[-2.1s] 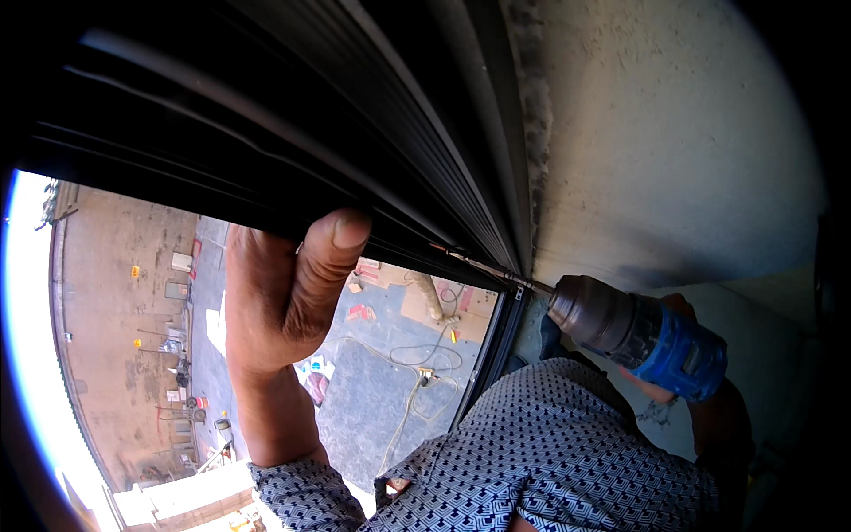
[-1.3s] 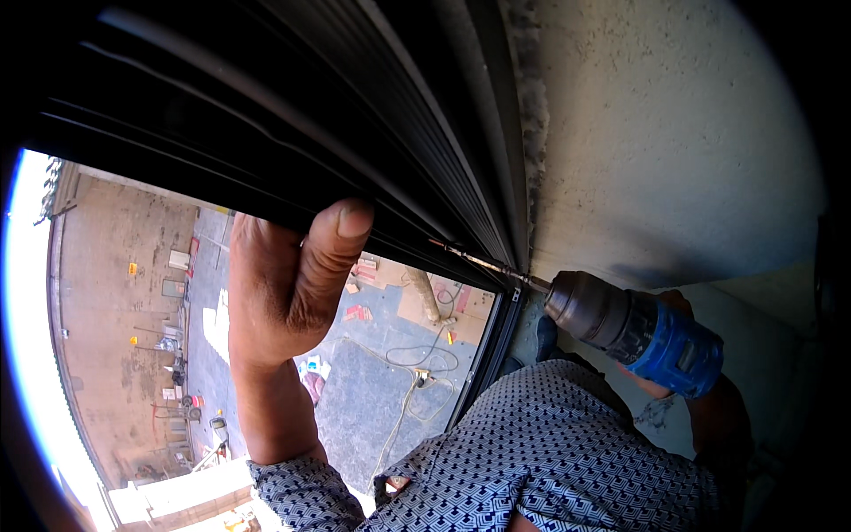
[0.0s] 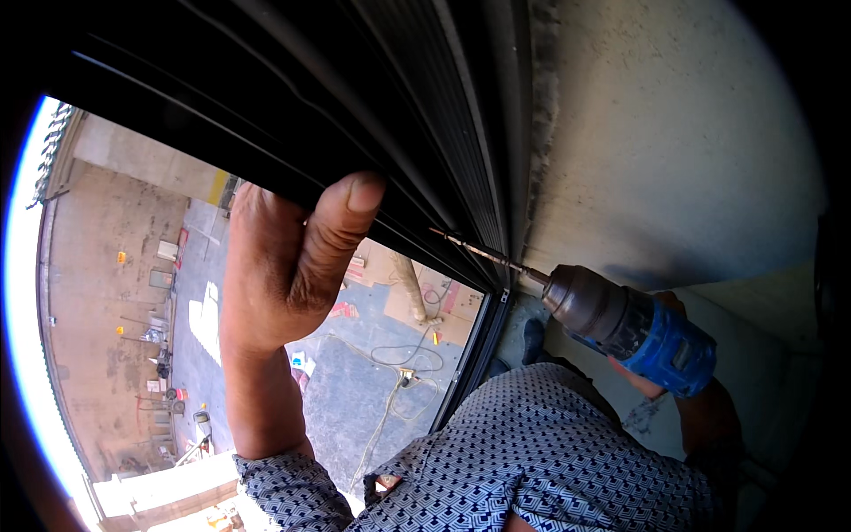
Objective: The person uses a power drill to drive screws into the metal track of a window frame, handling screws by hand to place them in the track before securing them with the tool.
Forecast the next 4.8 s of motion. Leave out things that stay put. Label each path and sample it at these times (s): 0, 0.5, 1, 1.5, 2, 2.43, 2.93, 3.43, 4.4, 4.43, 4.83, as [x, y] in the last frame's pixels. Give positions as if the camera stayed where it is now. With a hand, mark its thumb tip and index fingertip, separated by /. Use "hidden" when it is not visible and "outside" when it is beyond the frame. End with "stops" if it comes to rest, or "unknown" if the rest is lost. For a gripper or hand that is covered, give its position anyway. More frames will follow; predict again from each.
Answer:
blue cordless drill: [636, 331] [635, 329] [633, 329] [632, 327] [633, 326] [632, 324] [624, 327] [623, 325] [615, 310] [616, 309] [602, 318]
left hand: [377, 189]/[367, 183] [380, 186]/[369, 183] [382, 185]/[367, 186] [381, 186]/[369, 189] [378, 183]/[362, 196] [380, 184]/[367, 190] [382, 183]/[368, 181] [382, 184]/[367, 180] [400, 191]/[386, 184] [405, 201]/[391, 193] [430, 233]/[419, 217]
right hand: [620, 339]/[622, 341] [600, 358]/[617, 329] [602, 374]/[626, 338] [600, 370]/[627, 341] [610, 359]/[613, 327] [611, 352]/[611, 315] [603, 355]/[600, 318] [599, 351]/[600, 320] [585, 337]/[586, 329] [584, 337]/[586, 329] [575, 341]/[586, 349]

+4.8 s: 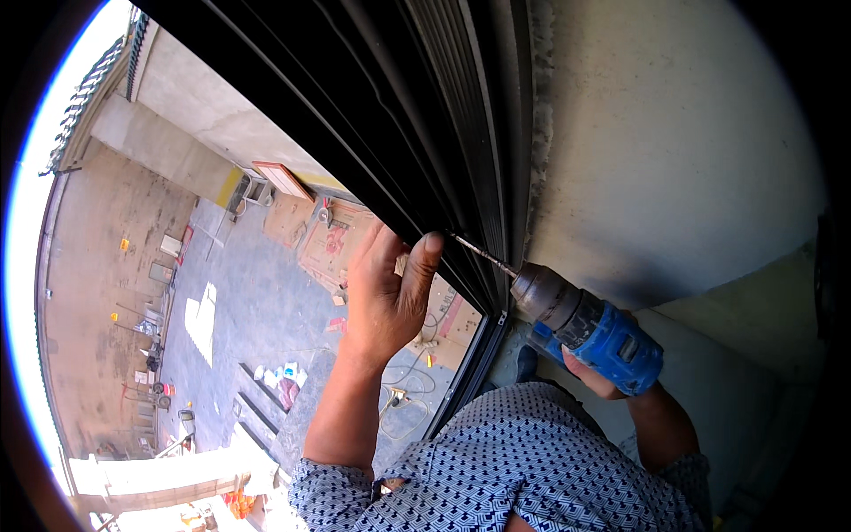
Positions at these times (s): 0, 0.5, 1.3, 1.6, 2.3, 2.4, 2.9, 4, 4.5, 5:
blue cordless drill: [593, 330] [589, 351] [554, 347] [546, 343] [533, 340] [530, 339] [526, 358] [548, 387] [539, 380] [539, 370]
left hand: [444, 238]/[434, 224] [443, 309]/[438, 298] [437, 361]/[438, 365] [434, 343]/[436, 345] [438, 290]/[438, 290] [441, 285]/[440, 284] [446, 284]/[446, 282] [503, 399]/[500, 398] [498, 402]/[495, 401] [489, 399]/[488, 399]
right hand: [567, 351]/[577, 359] [569, 362]/[574, 360] [549, 375]/[555, 365] [541, 369]/[547, 346] [534, 368]/[531, 344] [532, 368]/[528, 344] [534, 387]/[528, 358] [543, 411]/[547, 395] [535, 403]/[535, 389] [537, 396]/[539, 386]

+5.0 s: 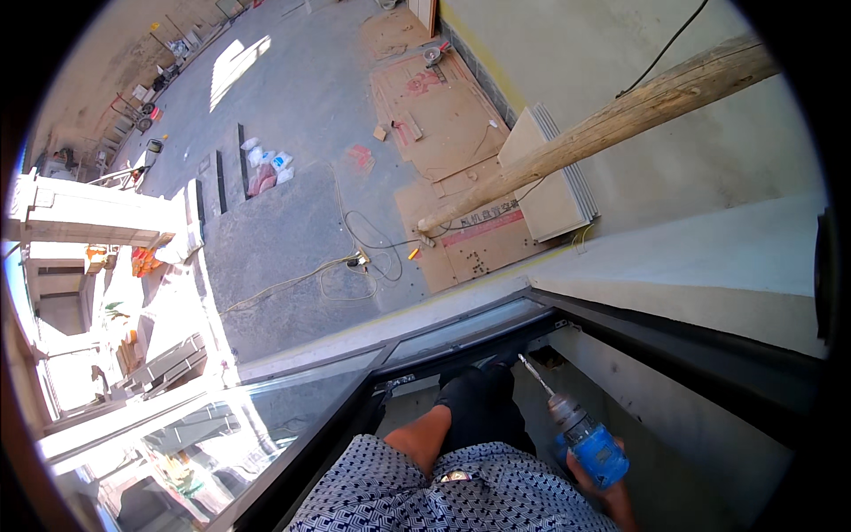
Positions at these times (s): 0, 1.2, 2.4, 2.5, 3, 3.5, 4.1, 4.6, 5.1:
blue cordless drill: [589, 440] [592, 421] [572, 437] [569, 443] [570, 471] [581, 482] stops
small brass screw: hidden hidden hidden hidden [407, 384] [542, 375] [575, 386] [586, 393] [592, 392]
left hand: [489, 389]/[484, 386] [484, 393]/[473, 390] [459, 411]/[460, 399] [439, 416]/[441, 407] [418, 374]/[418, 379] [547, 356]/[553, 368] [577, 368]/[586, 377] [592, 372]/[597, 385] [599, 375]/[603, 386]
right hand: [566, 459]/[576, 454] [570, 442]/[584, 432] [551, 458]/[560, 448] [551, 462]/[559, 453] [549, 483]/[563, 476] [558, 493]/[574, 492] [558, 501]/[575, 500] [557, 501]/[575, 499] [558, 505]/[578, 492]

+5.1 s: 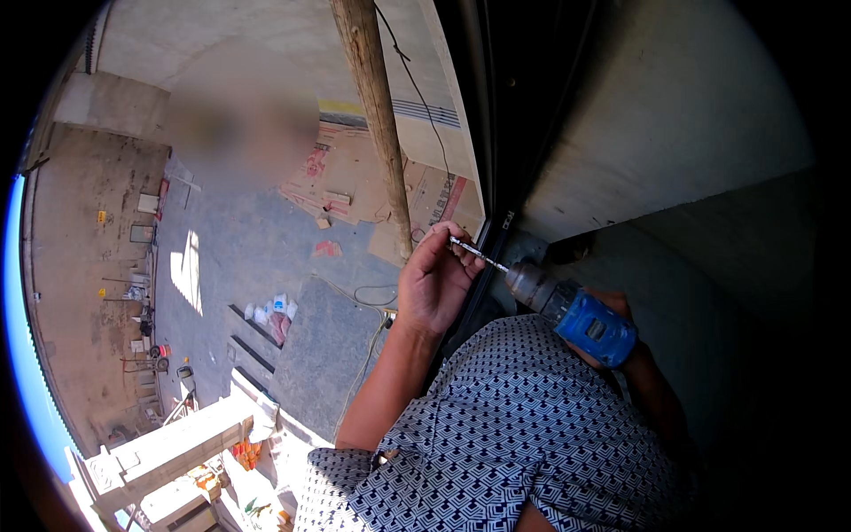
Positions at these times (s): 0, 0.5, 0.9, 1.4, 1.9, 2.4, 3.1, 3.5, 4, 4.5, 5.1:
small brass screw: [451, 245] [456, 245] [456, 245] [460, 239] [456, 240] [458, 244] [448, 243] [451, 240] [452, 239] [451, 231] [459, 220]
left hand: [440, 231]/[453, 234] [444, 231]/[458, 232] [446, 230]/[460, 236] [448, 226]/[464, 233] [445, 230]/[461, 236] [446, 234]/[459, 242] [434, 220]/[454, 226] [436, 218]/[457, 225] [434, 221]/[457, 224] [432, 220]/[458, 220] [447, 218]/[468, 214]
right hand: [566, 345]/[576, 321] [564, 343]/[580, 326] [562, 355]/[568, 305] [566, 340]/[573, 314] [566, 338]/[576, 320] [571, 338]/[581, 320] [565, 335]/[577, 318] [567, 338]/[571, 311] [563, 339]/[577, 320] stops

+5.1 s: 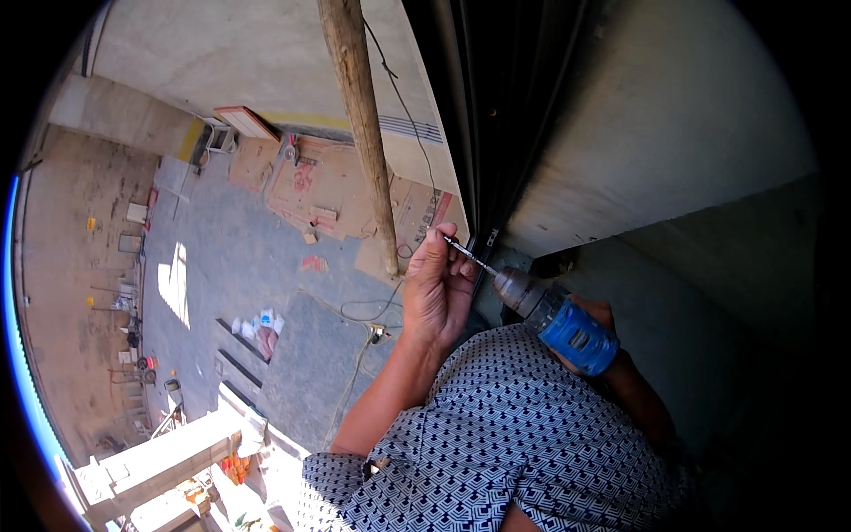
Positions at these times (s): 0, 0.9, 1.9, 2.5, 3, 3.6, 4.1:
blue cordless drill: [561, 322] [609, 311] hidden hidden hidden hidden hidden
small brass screw: [441, 234] [455, 185] hidden hidden hidden hidden hidden
left hand: [429, 233]/[450, 229] [374, 217]/[383, 203] unknown
right hand: [546, 341]/[563, 329] [583, 333]/[596, 316] unknown

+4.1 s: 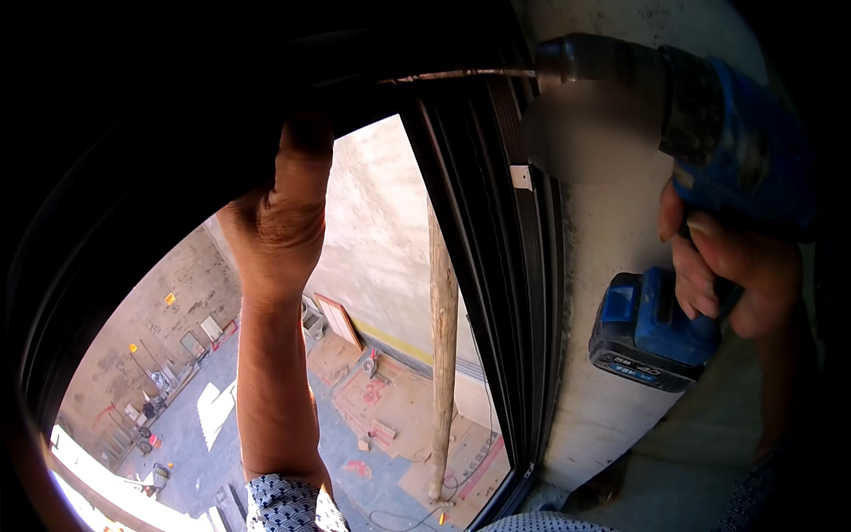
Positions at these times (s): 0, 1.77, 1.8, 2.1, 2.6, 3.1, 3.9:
blue cordless drill: [711, 134] [715, 126] [713, 125] [738, 119] [723, 124] [714, 124] [716, 121]
left hand: [317, 131]/[321, 146] [324, 123]/[328, 141] [321, 125]/[324, 142] [323, 120]/[331, 131] [321, 116]/[330, 134] [319, 113]/[327, 135] [325, 115]/[331, 127]
right hand: [693, 225]/[667, 231] [683, 212]/[689, 229] [684, 212]/[689, 229] [690, 211]/[698, 223] [688, 205]/[692, 219] [687, 205]/[689, 224] [681, 212]/[683, 216]

